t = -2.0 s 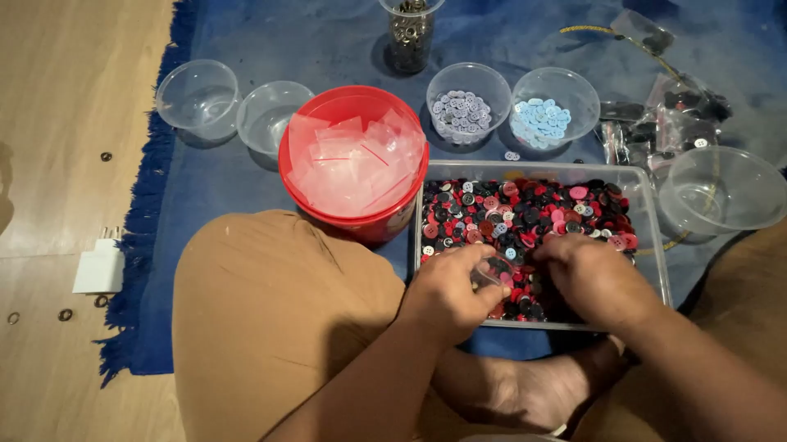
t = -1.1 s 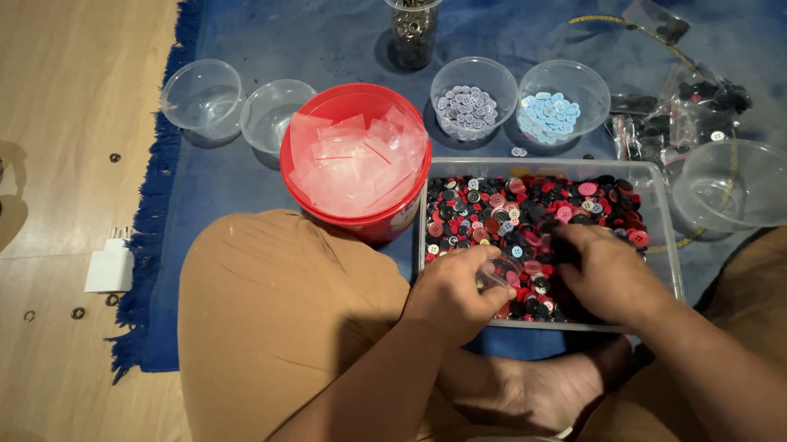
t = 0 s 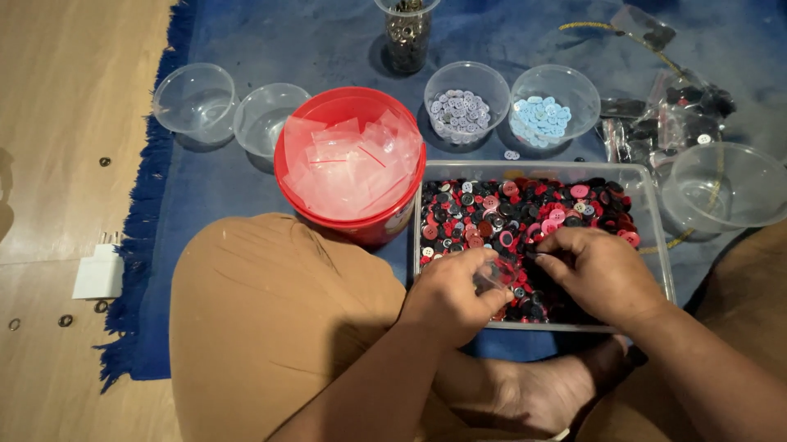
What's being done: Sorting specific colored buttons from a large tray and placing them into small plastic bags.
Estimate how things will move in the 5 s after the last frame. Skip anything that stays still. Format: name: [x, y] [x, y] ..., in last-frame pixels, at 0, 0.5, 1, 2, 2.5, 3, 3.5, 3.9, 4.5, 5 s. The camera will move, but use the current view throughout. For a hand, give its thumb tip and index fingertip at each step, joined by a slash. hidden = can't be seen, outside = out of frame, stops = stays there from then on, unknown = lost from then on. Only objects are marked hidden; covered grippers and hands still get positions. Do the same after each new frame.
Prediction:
small zip bag with dark buttons: [491, 279] [492, 278] [494, 276] [492, 262] [493, 264] [495, 276] [487, 276] stops
left hand: [501, 295]/[491, 259] [502, 295]/[491, 256] [503, 295]/[492, 256] [498, 280]/[490, 238] [496, 280]/[489, 242] [500, 291]/[490, 270] [493, 292]/[494, 254] [488, 287]/[481, 250] stops
right hand: [549, 265]/[547, 260] [560, 269]/[554, 254] [559, 269]/[554, 266] [566, 272]/[556, 261] [561, 272]/[547, 260] [501, 270]/[494, 255] [503, 279]/[490, 273] [572, 255]/[581, 229] [575, 250]/[573, 224] [511, 292]/[493, 261]

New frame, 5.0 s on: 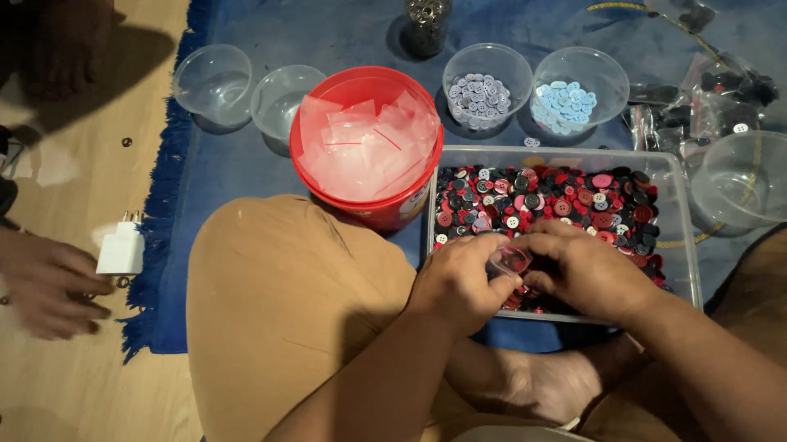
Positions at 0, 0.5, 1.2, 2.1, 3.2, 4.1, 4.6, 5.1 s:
right hand: [533, 282]/[515, 249] [644, 226]/[623, 208] [605, 230]/[609, 220] [612, 251]/[598, 252] [619, 186]/[617, 174] [580, 246]/[563, 225] [613, 241]/[601, 225] [536, 253]/[532, 247]

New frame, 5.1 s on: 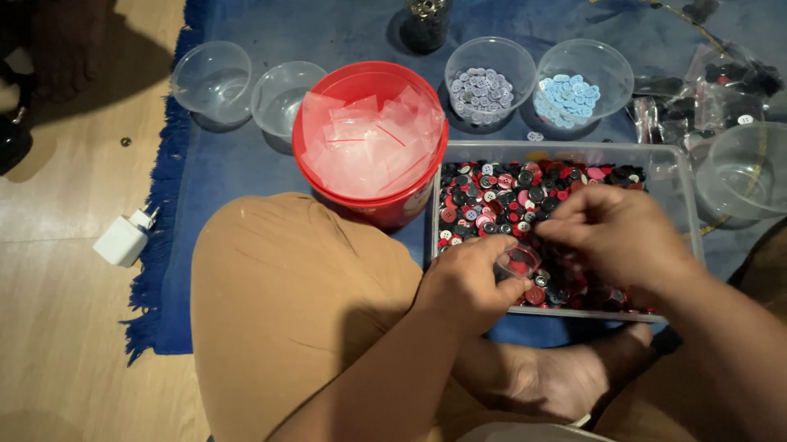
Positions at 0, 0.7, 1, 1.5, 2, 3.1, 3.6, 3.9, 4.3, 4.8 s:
right hand: [541, 252]/[537, 246] [621, 197]/[612, 179] [578, 239]/[564, 233] [595, 237]/[580, 229] [570, 256]/[562, 228] [585, 232]/[590, 221] [582, 225]/[566, 225] [546, 279]/[527, 276] [590, 192]/[585, 197] [596, 215]/[583, 210]

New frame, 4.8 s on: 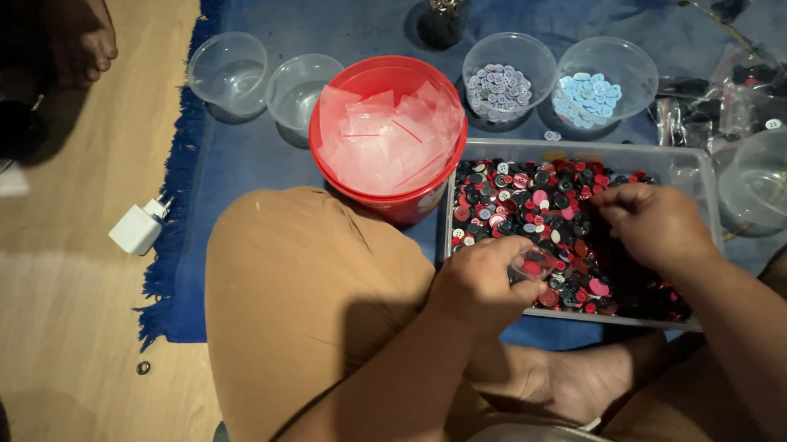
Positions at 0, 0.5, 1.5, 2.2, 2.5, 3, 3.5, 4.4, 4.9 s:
right hand: [614, 214]/[600, 208] [587, 200]/[586, 207] [637, 226]/[621, 219] [585, 217]/[573, 211] [571, 232]/[573, 215] [565, 224]/[578, 218] [619, 200]/[599, 191] [566, 249]/[562, 249] [540, 290]/[521, 276]

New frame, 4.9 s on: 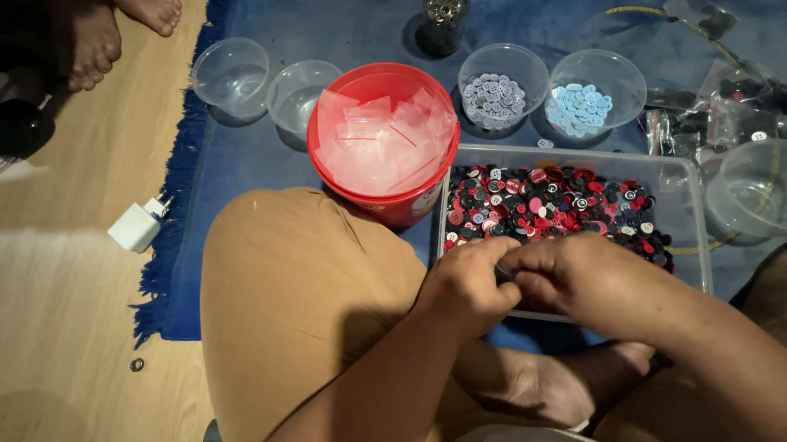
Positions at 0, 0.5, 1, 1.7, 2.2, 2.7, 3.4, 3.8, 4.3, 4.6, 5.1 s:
small zip bag with dark buttons: [505, 273] [516, 269] [538, 262] [532, 261] [531, 257] [573, 233] [709, 124] stops
left hand: [509, 287]/[517, 255] [505, 284]/[520, 225] [524, 266]/[525, 257] [526, 266]/[526, 258] [532, 265]/[521, 243] [535, 274]/[501, 215] [511, 217]/[520, 199] [379, 154]/[375, 138] [375, 173]/[382, 169] [375, 182]/[374, 178] [378, 114]/[359, 106]
right hand: [530, 291]/[511, 277] [554, 294]/[555, 289] [571, 263]/[555, 258] [552, 260]/[552, 252] [552, 268]/[540, 257] [609, 216]/[599, 208] [599, 241]/[587, 233] [592, 242]/[577, 240] [587, 247]/[575, 239] stops

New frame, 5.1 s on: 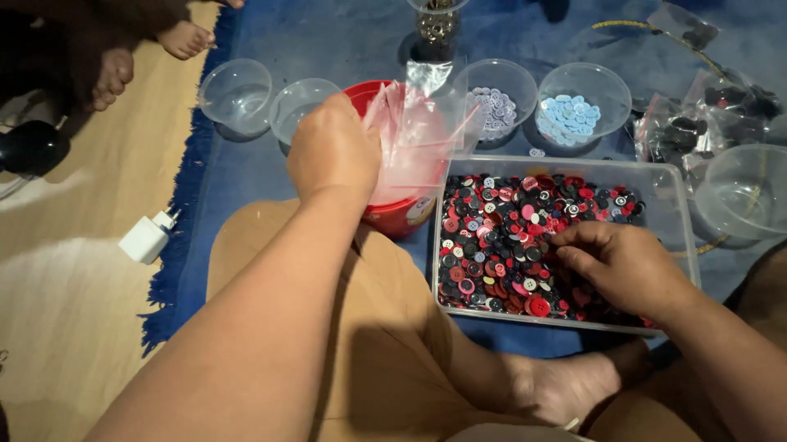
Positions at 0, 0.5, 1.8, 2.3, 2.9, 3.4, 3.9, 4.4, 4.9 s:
empty clear zip bag: [391, 123] [361, 113] [531, 254] [490, 257] [492, 262] [501, 261] [501, 263] [537, 264] [526, 276]
left hand: [366, 131]/[348, 124] [338, 120]/[343, 105] [510, 274]/[514, 282] [496, 257]/[489, 274] [494, 260]/[494, 270] [502, 267]/[498, 282] [507, 278]/[493, 291] [547, 306]/[526, 216] [541, 314]/[528, 229]
right hand: [569, 257]/[558, 250] [571, 260]/[559, 250] [563, 230]/[554, 243] [503, 273]/[500, 264] [509, 287]/[508, 282] [532, 267]/[526, 273] [527, 267]/[531, 252] [547, 266]/[537, 257] [533, 267]/[526, 267]

